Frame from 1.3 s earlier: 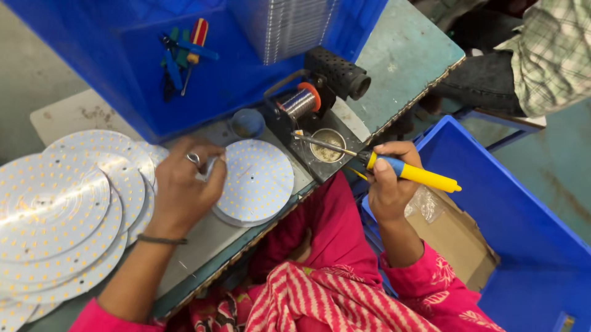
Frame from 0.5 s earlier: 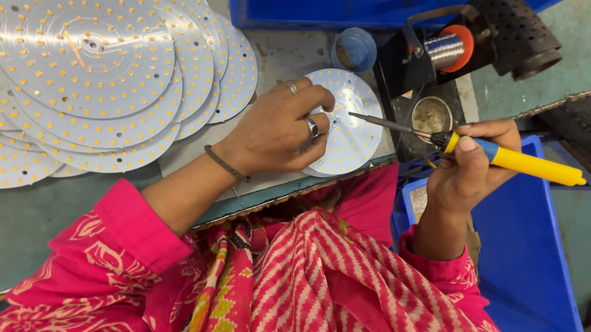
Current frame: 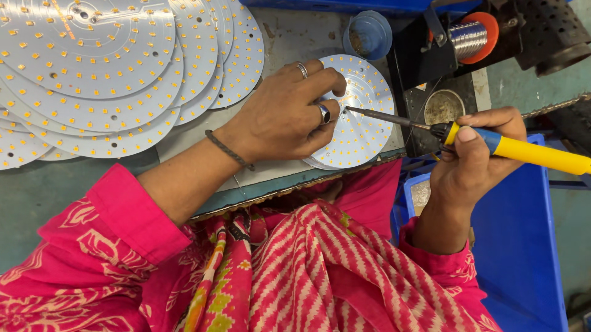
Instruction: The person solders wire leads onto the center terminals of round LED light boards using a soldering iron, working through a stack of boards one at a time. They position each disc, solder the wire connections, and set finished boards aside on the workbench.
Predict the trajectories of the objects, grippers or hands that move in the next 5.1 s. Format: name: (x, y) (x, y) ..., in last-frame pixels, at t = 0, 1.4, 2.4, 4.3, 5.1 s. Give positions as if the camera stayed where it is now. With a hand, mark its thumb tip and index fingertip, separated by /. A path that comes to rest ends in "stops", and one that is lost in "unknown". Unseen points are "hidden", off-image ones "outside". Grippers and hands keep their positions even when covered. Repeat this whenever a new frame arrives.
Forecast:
yellow and blue soldering iron: (473, 137) (480, 137) (485, 142) hidden (462, 143)
left hand: (333, 116)/(318, 118) (326, 123)/(319, 115) (327, 134)/(322, 123) (335, 125)/(331, 115) (323, 136)/(316, 129)
right hand: (473, 129)/(469, 130) (480, 135)/(480, 131) (487, 137)/(488, 131) unknown

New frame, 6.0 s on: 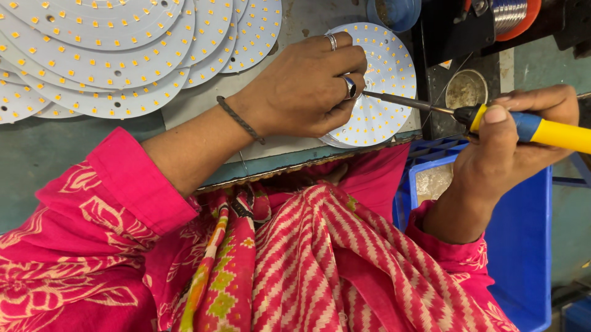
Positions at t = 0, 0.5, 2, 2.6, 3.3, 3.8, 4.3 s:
yellow and blue soldering iron: (494, 121) (488, 128) (508, 130) (484, 124) (486, 125) (525, 132) (456, 99)
round white LED board: (362, 85) (362, 85) (362, 85) (362, 85) (362, 85) (352, 85) (350, 76)
left hand: (352, 99)/(339, 95) (357, 93)/(337, 95) (339, 56)/(326, 42) (342, 60)/(328, 43) (344, 59)/(335, 27) (339, 47)/(333, 26) (333, 22)/(322, 10)
right hand: (497, 107)/(510, 112) (491, 113)/(508, 115) (517, 115)/(525, 112) (489, 110)/(502, 110) (494, 110)/(507, 110) (540, 137)/(560, 107) (427, 87)/(462, 64)

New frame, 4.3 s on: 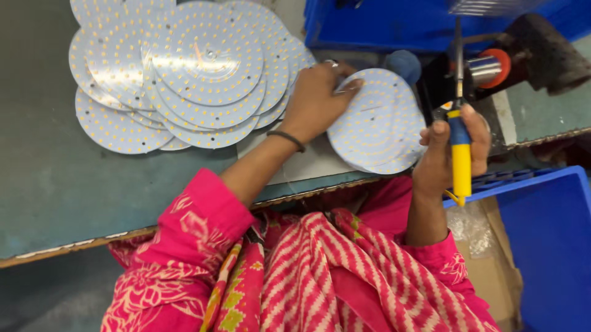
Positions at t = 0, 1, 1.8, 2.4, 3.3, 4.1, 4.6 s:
yellow and blue soldering iron: (458, 124) (588, 167) (570, 109) (570, 109) (570, 109) (570, 109) hidden
round white LED board: (375, 118) (158, 73) (158, 73) (158, 73) (158, 73) (158, 73) hidden
thin piece of solder wire: hidden hidden (355, 70) (350, 66) (341, 61) (362, 182) (370, 230)
left hand: (359, 83)/(350, 76) (288, 58)/(279, 55) (349, 73)/(345, 74) (355, 63)/(339, 72) (321, 59)/(323, 65) (358, 254)/(350, 258) (364, 239)/(362, 235)
right hand: (440, 125)/(466, 108) (572, 160)/(569, 157) (321, 213)/(314, 202) (288, 203)/(282, 198) (302, 184)/(294, 179) (388, 262)/(354, 241) (385, 230)/(384, 223)

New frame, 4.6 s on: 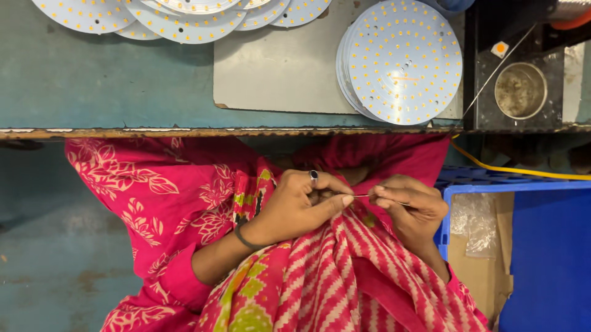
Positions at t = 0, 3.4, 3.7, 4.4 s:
thin piece of solder wire: (360, 196) (342, 66) stops
left hand: (347, 200)/(347, 197) (336, 67)/(323, 70) (336, 69)/(318, 73) (336, 70)/(324, 71)

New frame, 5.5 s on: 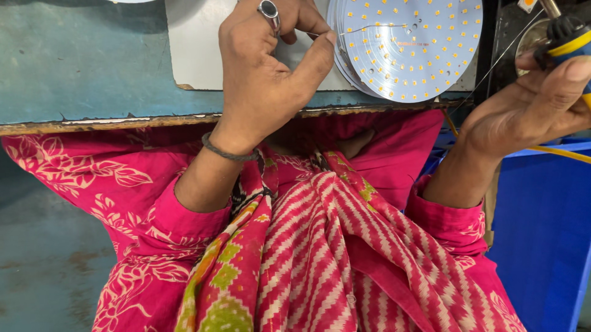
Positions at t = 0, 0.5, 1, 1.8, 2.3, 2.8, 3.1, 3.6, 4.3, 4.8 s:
yellow and blue soldering iron: (573, 53) (567, 56) (567, 56) outside outside outside outside (585, 78) (590, 82) (581, 79)
thin piece of solder wire: (338, 34) (335, 33) (337, 33) (367, 29) (366, 39) (366, 39) (368, 39) (371, 39) (365, 44) (367, 42)
left hand: (328, 38)/(309, 37) (322, 36)/(311, 36) (323, 36)/(307, 40) (355, 43)/(345, 38) (355, 51)/(344, 46) (357, 50)/(349, 43) (362, 50)/(352, 43) (364, 49)/(353, 43) (356, 53)/(341, 45) (351, 53)/(341, 50)
right hand: (579, 72)/(572, 63) (569, 78)/(571, 64) (563, 76)/(556, 54) outside outside outside outside outside outside (590, 74)/outside

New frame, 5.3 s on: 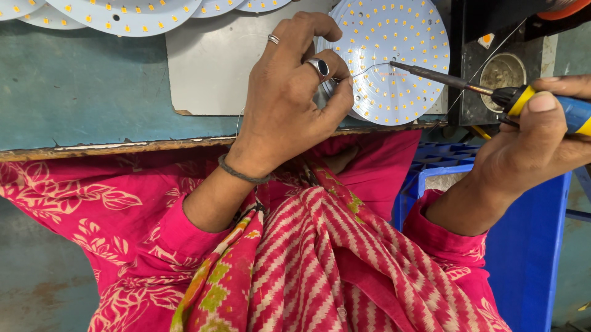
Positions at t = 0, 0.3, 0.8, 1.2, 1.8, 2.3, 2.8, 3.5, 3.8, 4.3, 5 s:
yellow and blue soldering iron: (536, 104) (540, 106) (535, 104) (544, 104) (536, 103) (560, 114) (563, 138) (542, 112) (533, 95) (523, 88) (526, 84)
round white LED board: (392, 60) (392, 60) (392, 60) (392, 60) (392, 60) (392, 60) (363, 81) outside outside outside hidden
thin piece of solder wire: (356, 76) (356, 75) (355, 75) (355, 74) (356, 75) (348, 69) (326, 122) (349, 70) (357, 67) (358, 66) (363, 65)
left hand: (344, 84)/(334, 79) (346, 83)/(334, 77) (344, 83)/(334, 80) (345, 82)/(335, 77) (343, 82)/(336, 79) (348, 84)/(340, 79) (304, 132)/(303, 128) (330, 73)/(323, 71) (347, 72)/(339, 71) (347, 73)/(338, 72) (352, 72)/(343, 71)
right hand: (543, 101)/(547, 92) (547, 107)/(550, 98) (541, 103)/(546, 94) (556, 102)/(561, 91) (543, 99)/(548, 93) (575, 114)/(583, 106) (585, 149)/(572, 146) (554, 106)/(550, 105) (545, 84)/(542, 89) (532, 76)/(535, 79) (531, 76)/(531, 74)

